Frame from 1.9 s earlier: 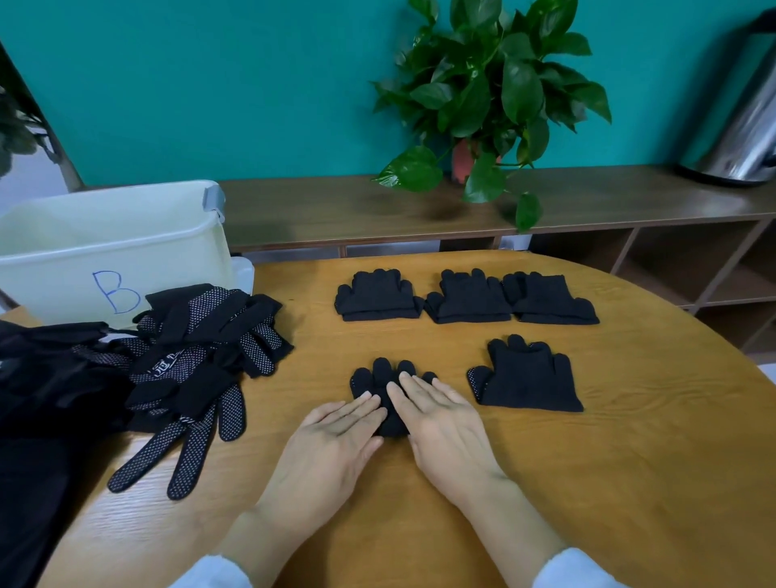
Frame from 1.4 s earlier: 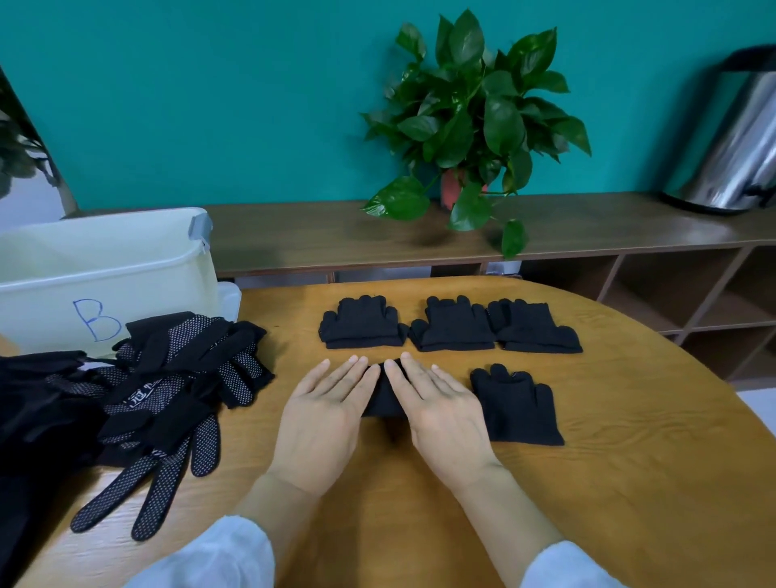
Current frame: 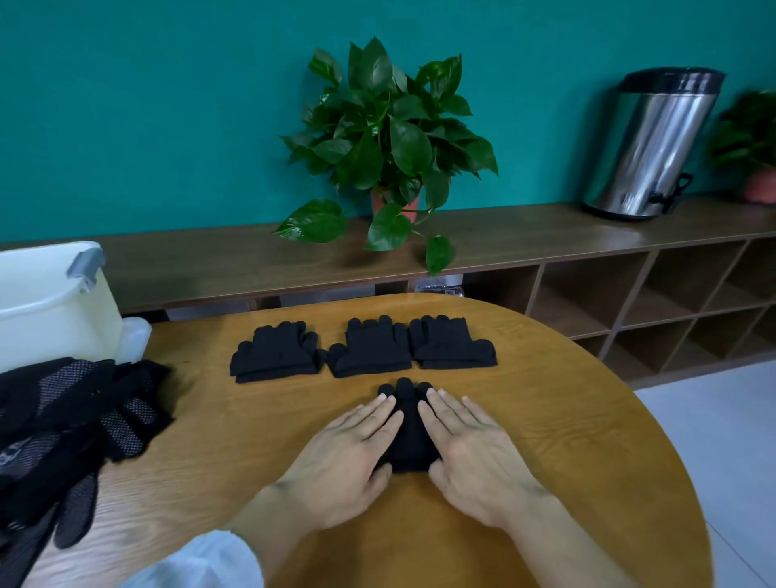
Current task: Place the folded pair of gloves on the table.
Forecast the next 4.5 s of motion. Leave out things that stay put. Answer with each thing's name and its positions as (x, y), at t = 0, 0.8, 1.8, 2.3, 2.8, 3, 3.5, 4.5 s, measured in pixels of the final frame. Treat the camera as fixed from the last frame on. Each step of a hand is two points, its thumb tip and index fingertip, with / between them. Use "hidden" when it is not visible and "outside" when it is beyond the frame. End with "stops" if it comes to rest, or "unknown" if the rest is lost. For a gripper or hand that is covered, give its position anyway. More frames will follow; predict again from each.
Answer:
folded pair of black gloves: (409, 430) (450, 380) (471, 366) stops
black glove with white grip dots: (42, 455) (42, 455) (42, 455) (42, 455) (42, 455) (34, 443) (51, 478) outside
left hand: (390, 456)/(401, 405) (431, 423)/(442, 393) (308, 508)/(307, 465) outside/(31, 586) (17, 544)/(21, 500) (27, 535)/(49, 491) (1, 579)/(44, 549) outside
right hand: (437, 456)/(424, 409) (491, 431)/(468, 387) (427, 506)/(412, 461) (205, 564)/(175, 527) (89, 503)/(57, 475) (64, 496)/(54, 480) (43, 535)/(62, 542) outside

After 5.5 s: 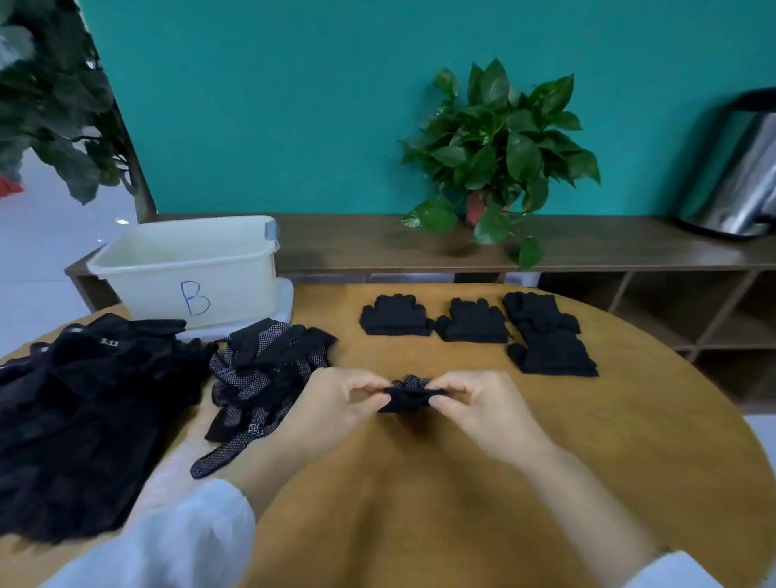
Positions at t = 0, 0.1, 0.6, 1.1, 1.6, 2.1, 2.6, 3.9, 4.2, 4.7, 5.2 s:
black glove with white grip dots: (409, 394) (410, 424) (402, 459) (403, 461) (400, 470) stops
black glove with white grip dots: (273, 346) (273, 346) (273, 346) (273, 346) (273, 346) (273, 346) (258, 348) (301, 389) (349, 394) (410, 335) (406, 362)
left hand: (385, 395)/(396, 390) (384, 447)/(396, 442) (349, 491)/(377, 474) (384, 476)/(375, 470) (274, 421)/(278, 399) (220, 326)/(208, 348) (246, 337)/(230, 335) (278, 350)/(241, 371) (320, 348)/(311, 363) (391, 305)/(384, 312) (390, 346)/(382, 351)
right hand: (431, 400)/(421, 399) (428, 454)/(417, 447) (437, 497)/(412, 469) (407, 481)/(416, 417) (382, 422)/(385, 402) (285, 306)/(291, 314) (262, 328)/(263, 322) (305, 341)/(308, 361) (355, 344)/(377, 369) (418, 306)/(443, 326) (421, 349)/(451, 367)

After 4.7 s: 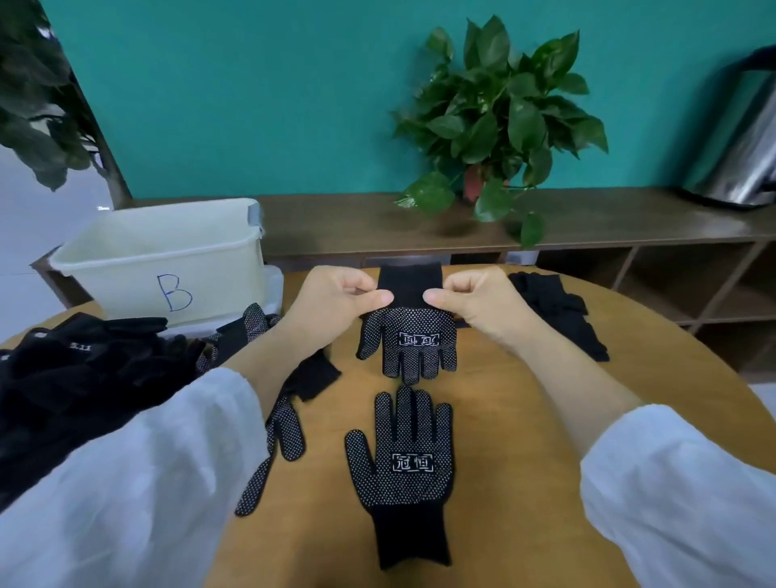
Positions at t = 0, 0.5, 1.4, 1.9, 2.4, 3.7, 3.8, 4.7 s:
black glove with white grip dots: (412, 327) (409, 357) (407, 455) (400, 458) (399, 464) (403, 476) (405, 476) (402, 491)
left hand: (391, 295)/(383, 303) (391, 340)/(383, 346) (357, 498)/(380, 491) (366, 500)/(384, 501) (368, 509)/(385, 509) (398, 448)/(397, 395) (395, 443)/(393, 394) (396, 586)/(401, 546)
right hand: (420, 295)/(448, 316) (425, 342)/(458, 360) (438, 500)/(414, 503) (448, 512)/(412, 501) (450, 512)/(415, 504) (398, 451)/(404, 399) (406, 453)/(410, 399) (435, 559)/(436, 500)

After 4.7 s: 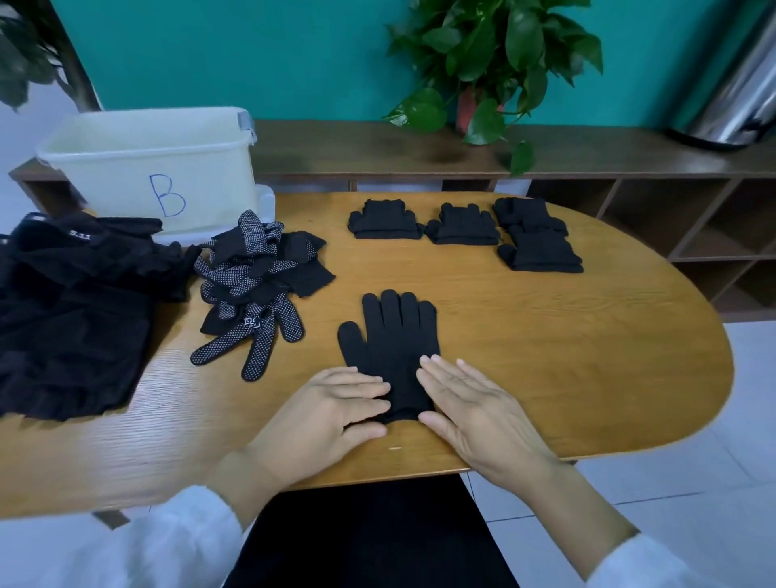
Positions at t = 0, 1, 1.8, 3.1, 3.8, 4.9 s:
black glove with white grip dots: hidden (402, 344) (411, 325) (440, 276) stops
black glove with white grip dots: (394, 354) (402, 339) (411, 323) (440, 274) stops
black glove with white grip dots: (242, 246) (242, 246) (242, 246) (242, 246) (242, 246) (212, 251)
left hand: (388, 425)/(392, 403) (379, 368)/(378, 345) (376, 333)/(382, 313) (445, 298)/(431, 264) (283, 311)/(279, 284) (212, 276)/(205, 239)
right hand: (421, 406)/(423, 371) (428, 373)/(432, 355) (433, 329)/(439, 327) (455, 294)/(455, 272) (384, 303)/(392, 293) (212, 262)/(209, 257)

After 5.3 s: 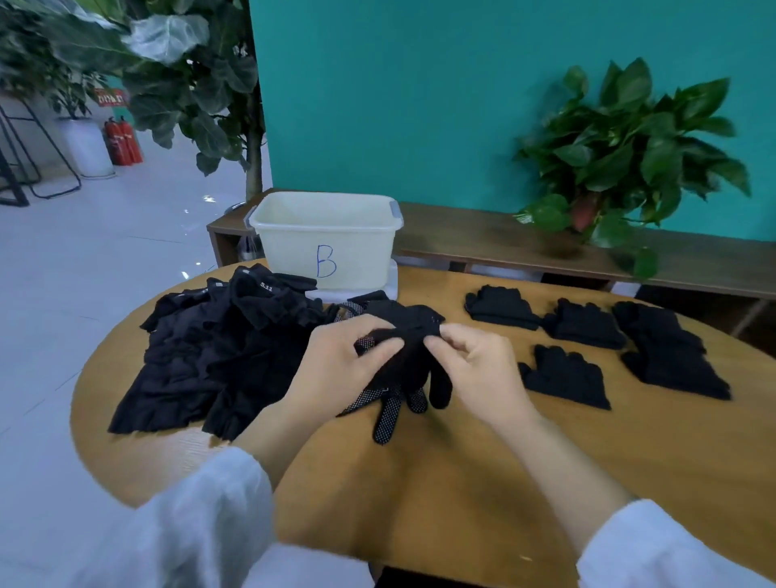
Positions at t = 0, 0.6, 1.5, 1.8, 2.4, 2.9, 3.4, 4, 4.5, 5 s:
black glove with white grip dots: (410, 349) (489, 409) (516, 408) (505, 463) (497, 471) stops
black glove with white grip dots: hidden hidden (409, 342) (409, 342) (409, 342) (409, 342) (409, 342) (413, 339) (417, 330) (397, 322)
left hand: (396, 341)/(401, 332) (485, 346)/(472, 373) (500, 425)/(517, 416) (493, 528)/(499, 515) (495, 456)/(464, 420) (492, 446)/(470, 389) (422, 390)/(423, 352) (420, 361)/(429, 358) (408, 317)/(417, 311) (387, 263)/(390, 280)
right hand: (429, 339)/(433, 364) (519, 344)/(517, 379) (548, 432)/(538, 424) (546, 537)/(524, 520) (508, 462)/(512, 412) (519, 440)/(512, 410) (490, 390)/(483, 378) (447, 364)/(438, 345) (431, 325)/(419, 317) (417, 271)/(453, 288)

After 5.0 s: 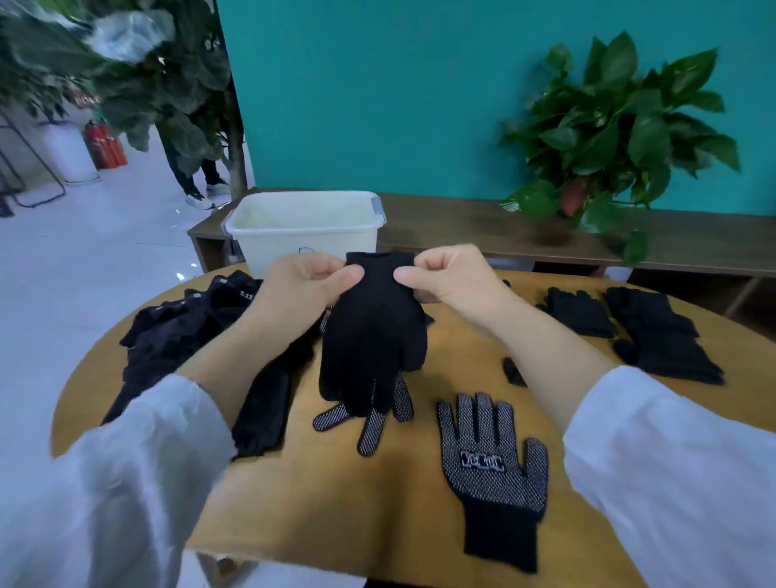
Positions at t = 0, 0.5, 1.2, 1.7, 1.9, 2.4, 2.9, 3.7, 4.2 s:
black glove with white grip dots: (373, 330) (395, 370) (607, 345) (627, 466) (628, 478) (627, 494) stops
left hand: (359, 269)/(364, 286) (383, 304)/(381, 329) (585, 304)/(591, 312) (625, 523)/(638, 519) (621, 543)/(632, 546) (630, 484)/(607, 423) (639, 498)/(599, 425) (526, 461)/(510, 431) (368, 418)/(371, 377)
right hand: (392, 275)/(430, 291) (423, 309)/(443, 326) (624, 306)/(660, 316) (684, 540)/(652, 512) (686, 576)/(655, 542) (643, 461)/(628, 420) (634, 480)/(629, 440) (595, 452)/(594, 464) (428, 400)/(422, 371)

